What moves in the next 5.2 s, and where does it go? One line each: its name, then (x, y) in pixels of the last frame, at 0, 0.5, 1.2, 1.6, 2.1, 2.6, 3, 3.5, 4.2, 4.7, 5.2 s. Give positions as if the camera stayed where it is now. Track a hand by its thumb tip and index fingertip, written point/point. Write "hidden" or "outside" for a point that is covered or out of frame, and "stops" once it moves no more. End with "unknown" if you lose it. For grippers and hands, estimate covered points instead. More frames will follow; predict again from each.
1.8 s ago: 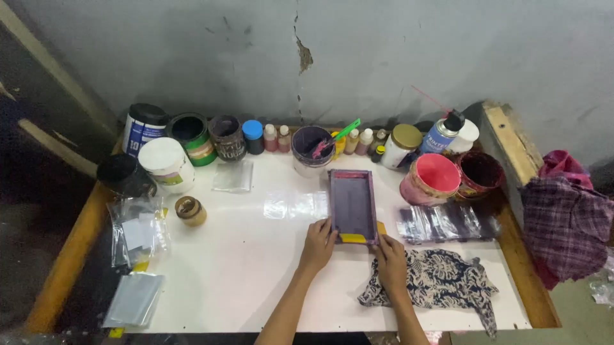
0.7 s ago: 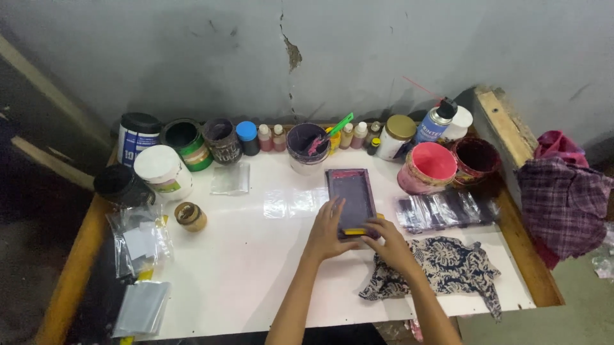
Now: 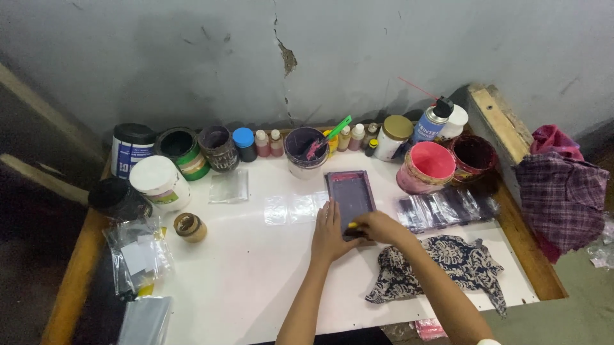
yellow squeegee: (356, 225) (351, 185) (356, 210) (356, 219) (356, 192) (345, 196) (348, 211) (355, 222) (349, 192) (353, 209) (357, 227)
right hand: (361, 230)/(354, 225) (354, 187)/(349, 183) (362, 213)/(357, 210) (358, 224)/(355, 220) (352, 194)/(355, 191) (348, 199)/(342, 196) (354, 216)/(346, 216) (359, 225)/(357, 226) (354, 194)/(347, 191) (361, 212)/(353, 208) (358, 240)/(358, 225)

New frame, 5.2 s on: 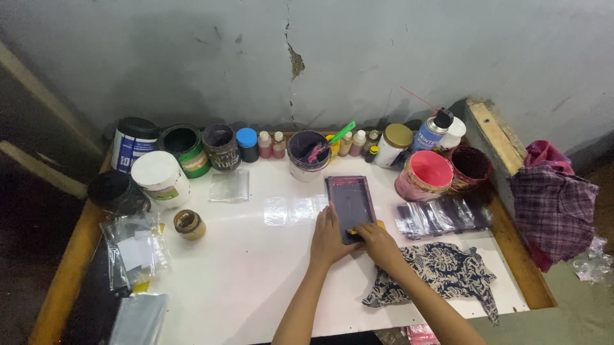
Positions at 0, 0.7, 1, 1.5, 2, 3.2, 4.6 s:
yellow squeegee: (354, 231) (349, 194) (347, 194) (347, 194) (347, 196) (355, 229) (353, 219)
right hand: (355, 245)/(355, 229) (351, 194)/(346, 192) (351, 195)/(344, 192) (351, 197)/(344, 193) (352, 199)/(344, 194) (359, 246)/(352, 229) (359, 238)/(353, 217)

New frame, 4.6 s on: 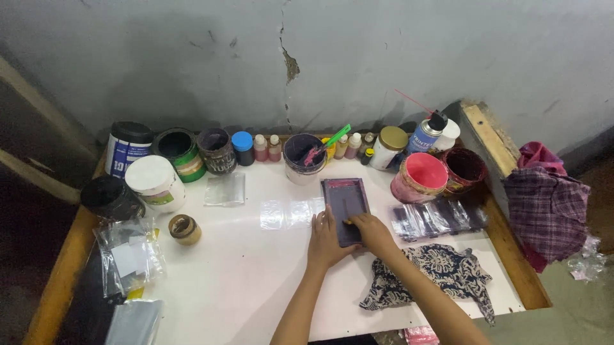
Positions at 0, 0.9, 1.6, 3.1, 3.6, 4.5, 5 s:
yellow squeegee: (350, 221) (352, 229) (346, 192) (351, 205) (347, 201) (354, 233) (359, 238)
left hand: (362, 248)/(328, 206) (334, 216)/(331, 199) (333, 216)/(330, 198) (332, 215)/(330, 198) (333, 216)/(329, 199) (334, 216)/(329, 200) (337, 212)/(329, 197)
right hand: (356, 241)/(350, 220) (363, 233)/(351, 227) (350, 195)/(343, 191) (353, 207)/(348, 205) (352, 204)/(345, 201) (363, 236)/(353, 233) (364, 240)/(354, 230)

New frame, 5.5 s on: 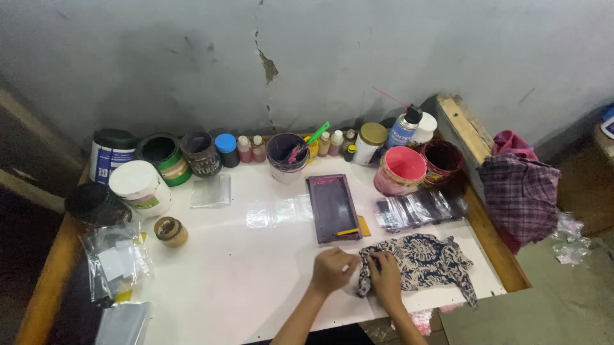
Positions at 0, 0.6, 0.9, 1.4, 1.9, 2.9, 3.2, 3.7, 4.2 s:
left hand: (359, 257)/(358, 263) (371, 263)/(369, 266) (364, 258)/(365, 259) (378, 276)/(383, 251) (367, 268)/(382, 256) (374, 264)/(369, 242) (365, 263)/(364, 240) (368, 266)/(369, 252) (371, 265)/(376, 252)
right hand: (368, 259)/(369, 253) (381, 250)/(378, 267) (372, 255)/(371, 261) (388, 256)/(377, 267) (380, 255)/(372, 260) (389, 256)/(386, 254) (409, 252)/(385, 254) (390, 260)/(373, 261) (382, 255)/(378, 267)

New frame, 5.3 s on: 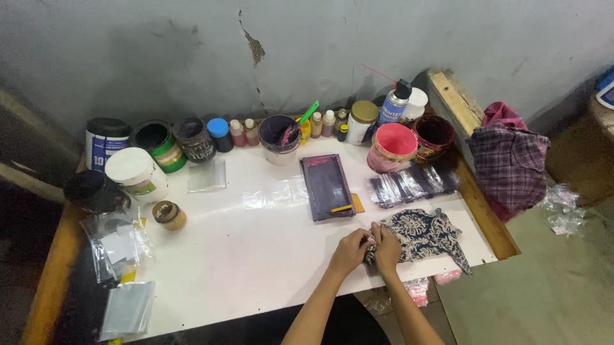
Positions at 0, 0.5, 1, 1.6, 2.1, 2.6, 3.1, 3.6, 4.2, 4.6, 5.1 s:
left hand: (372, 241)/(369, 236) (360, 228)/(360, 223) (367, 235)/(361, 232) (368, 233)/(359, 231) (368, 237)/(364, 234) (308, 216)/(303, 206) (307, 208)/(302, 201) stops
right hand: (372, 224)/(376, 241) (381, 225)/(375, 237) (368, 231)/(371, 238) (370, 239)/(371, 238) (389, 229)/(395, 230) (358, 206)/(360, 204) (344, 195)/(350, 193) stops

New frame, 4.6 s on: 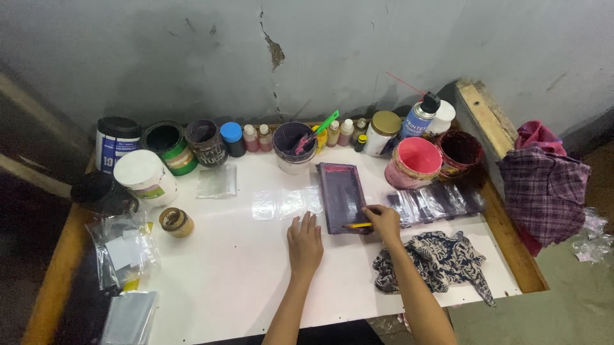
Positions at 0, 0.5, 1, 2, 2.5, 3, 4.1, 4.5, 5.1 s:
purple screen printing frame: (343, 198) (343, 198) (334, 197) (313, 201) (315, 202) stops
black and cream patterned cloth: (432, 262) (432, 262) (432, 262) (432, 262) (432, 262) (432, 262) (432, 263) (410, 270) (360, 276)
left hand: (318, 226)/(315, 217) (320, 226)/(317, 217) (310, 225)/(313, 215) (296, 224)/(293, 221) stops
right hand: (363, 210)/(366, 208) (363, 209)/(367, 208) (355, 208)/(358, 206) (340, 236)/(346, 219) (338, 235)/(346, 218) (338, 236)/(345, 219) (436, 245)/(450, 242) (395, 255)/(412, 251) (379, 246)/(404, 237)

